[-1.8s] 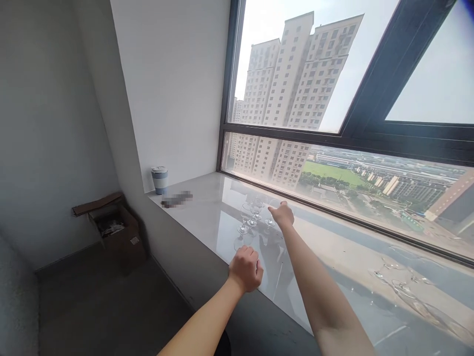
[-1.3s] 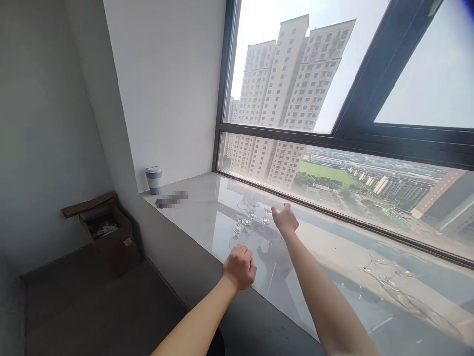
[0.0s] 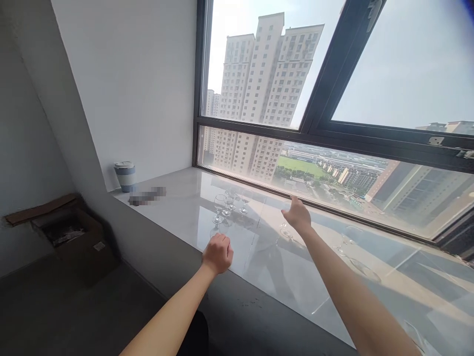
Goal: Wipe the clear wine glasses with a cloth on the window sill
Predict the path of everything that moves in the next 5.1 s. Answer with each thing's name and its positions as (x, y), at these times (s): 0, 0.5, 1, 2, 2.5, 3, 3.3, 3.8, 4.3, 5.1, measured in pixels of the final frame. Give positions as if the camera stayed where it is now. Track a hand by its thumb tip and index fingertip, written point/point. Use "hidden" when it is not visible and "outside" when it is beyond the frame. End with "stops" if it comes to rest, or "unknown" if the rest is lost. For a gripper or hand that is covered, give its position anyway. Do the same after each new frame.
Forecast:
clear wine glass: (347, 247) (347, 247) (347, 247) (347, 247) (347, 241) (273, 215) (238, 215) stops
clear wine glass: (290, 220) (244, 208) (241, 206) stops
right hand: (284, 209)/(291, 198) (242, 205)/(249, 192) (239, 202)/(247, 192) (309, 210)/(316, 203) (338, 226)/(355, 222) (269, 212)/(276, 199) (236, 212)/(238, 196) (232, 212)/(235, 195) (248, 211)/(253, 196) (343, 291)/(344, 278)

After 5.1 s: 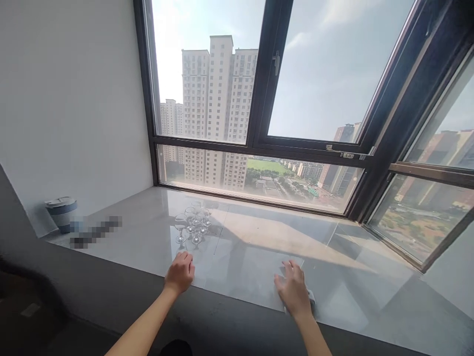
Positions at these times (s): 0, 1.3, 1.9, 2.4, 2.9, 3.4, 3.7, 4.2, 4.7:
light gray cloth: (307, 297) (295, 287) (299, 284) (286, 263) (219, 254) (225, 260) (208, 265) (204, 263) (231, 262)
clear wine glass: (196, 229) (197, 229) (226, 247) (228, 248) (227, 248) (224, 247) (224, 252) (224, 255) (226, 257)
left hand: (190, 262)/(193, 266) (199, 233)/(195, 233) (226, 259)/(225, 258) (229, 262)/(228, 260) (226, 262)/(228, 257) (226, 264)/(229, 259) (227, 263)/(229, 261) (227, 263)/(229, 257) (226, 265)/(229, 263)
right hand: (281, 274)/(283, 263) (284, 282)/(284, 277) (288, 285)/(292, 270) (282, 256)/(289, 250) (231, 239)/(231, 229) (230, 245)/(230, 231) (231, 245)/(226, 224) (222, 247)/(219, 223) (217, 243)/(219, 225)

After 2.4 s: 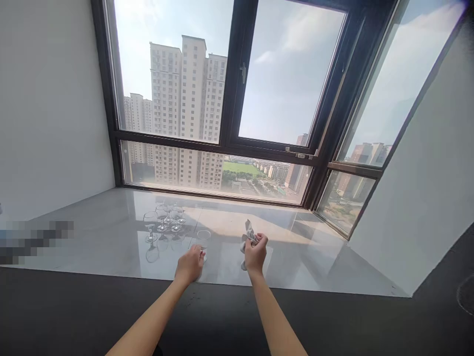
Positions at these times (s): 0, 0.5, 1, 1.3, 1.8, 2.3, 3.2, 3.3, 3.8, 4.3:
light gray cloth: (250, 237) (196, 232) (202, 238) (188, 237) (186, 235) (209, 236) (199, 231) (200, 227) (198, 237) (196, 245)
left hand: (203, 252)/(203, 251) (201, 254)/(203, 249) (201, 254)/(204, 250) (202, 254)/(204, 252) (202, 254)/(204, 249) (201, 256)/(204, 254) (201, 254)/(204, 252) (201, 254)/(205, 252) (200, 254)/(205, 251) (196, 246)/(194, 255)
right hand: (250, 238)/(256, 233) (205, 229)/(205, 220) (204, 236)/(204, 223) (204, 234)/(200, 215) (196, 237)/(193, 215) (192, 235)/(193, 219) (212, 218)/(216, 208) (212, 216)/(216, 206) unknown

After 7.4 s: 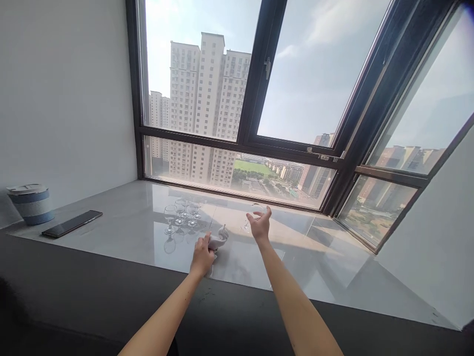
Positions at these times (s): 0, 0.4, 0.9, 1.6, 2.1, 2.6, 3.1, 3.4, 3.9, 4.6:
light gray cloth: (217, 241) (222, 243) (223, 243) (222, 242) (220, 246) (235, 259) (236, 256) (239, 255) (237, 256) (224, 231)
clear wine glass: (256, 216) (273, 228) stops
clear wine glass: (170, 220) (170, 220) (170, 220) (170, 220) (170, 220) (170, 220) (171, 221) (198, 236) (208, 243) (210, 241)
left hand: (208, 249)/(211, 233) (214, 253)/(217, 239) (215, 253)/(218, 239) (216, 253)/(217, 237) (213, 253)/(216, 237) (186, 232)/(175, 228) (176, 228)/(174, 229) (200, 243)/(198, 244) (209, 256)/(208, 251) (209, 256)/(209, 253)
right hand: (249, 214)/(266, 206) (267, 219)/(283, 213) (272, 219)/(287, 215) (260, 221)/(270, 214) (231, 254)/(228, 236) (245, 262)/(246, 244) (246, 261)/(247, 244) (247, 260)/(252, 243) (239, 256)/(252, 242) (226, 239)/(231, 218)

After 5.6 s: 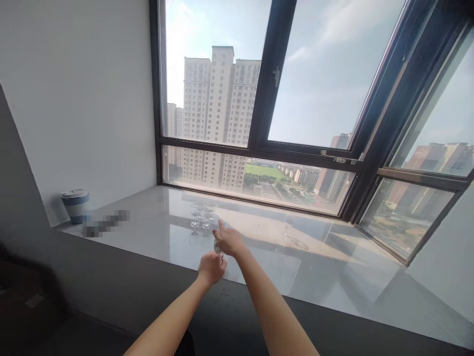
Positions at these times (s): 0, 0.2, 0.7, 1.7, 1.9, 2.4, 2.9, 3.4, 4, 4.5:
light gray cloth: (219, 243) (219, 245) (219, 245) (236, 218) (227, 235) (226, 233) (215, 253) (218, 256) (216, 253) (229, 250)
clear wine glass: (221, 246) (222, 248) (221, 248) (223, 237) (222, 240) (220, 239) (195, 236) (207, 237) (226, 225) (291, 239)
left hand: (222, 258)/(220, 263) (222, 259)/(221, 262) (222, 259)/(221, 261) (222, 256)/(223, 255) (222, 256)/(224, 256) (221, 255)/(223, 257) (212, 242)/(213, 250) (213, 243)/(215, 249) (221, 248)/(208, 232) (226, 251)/(221, 249)
right hand: (214, 231)/(220, 220) (214, 233)/(219, 221) (213, 234)/(218, 223) (235, 216)/(240, 209) (231, 228)/(235, 223) (229, 227)/(235, 221) (221, 244)/(227, 237) (221, 244)/(230, 229) (222, 231)/(237, 216) (286, 240)/(304, 232)

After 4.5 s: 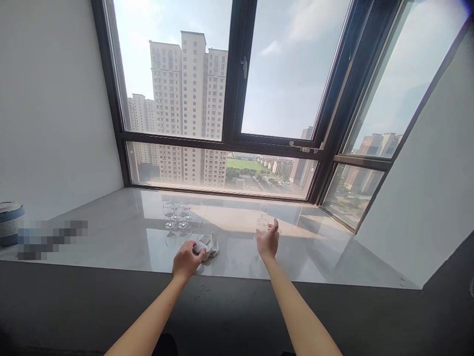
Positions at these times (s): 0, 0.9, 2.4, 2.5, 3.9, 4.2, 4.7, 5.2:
light gray cloth: (206, 246) (207, 246) (203, 251) (207, 253) (210, 251) (210, 250) (212, 247) (214, 228)
clear wine glass: (169, 215) (169, 215) (169, 215) (169, 215) (172, 231) (188, 237) (189, 239) (190, 241)
left hand: (202, 248)/(198, 247) (202, 248)/(197, 249) (196, 251)/(199, 247) (195, 249)/(197, 246) (176, 240)/(175, 237) (190, 248)/(190, 245) (190, 250)/(189, 252) (191, 252)/(191, 249)
right hand: (260, 228)/(274, 218) (265, 217)/(277, 212) (210, 253)/(209, 234) (216, 251)/(216, 234) (218, 247)/(219, 234) (219, 247)/(219, 234) (217, 246)/(224, 235) (218, 230)/(221, 217)

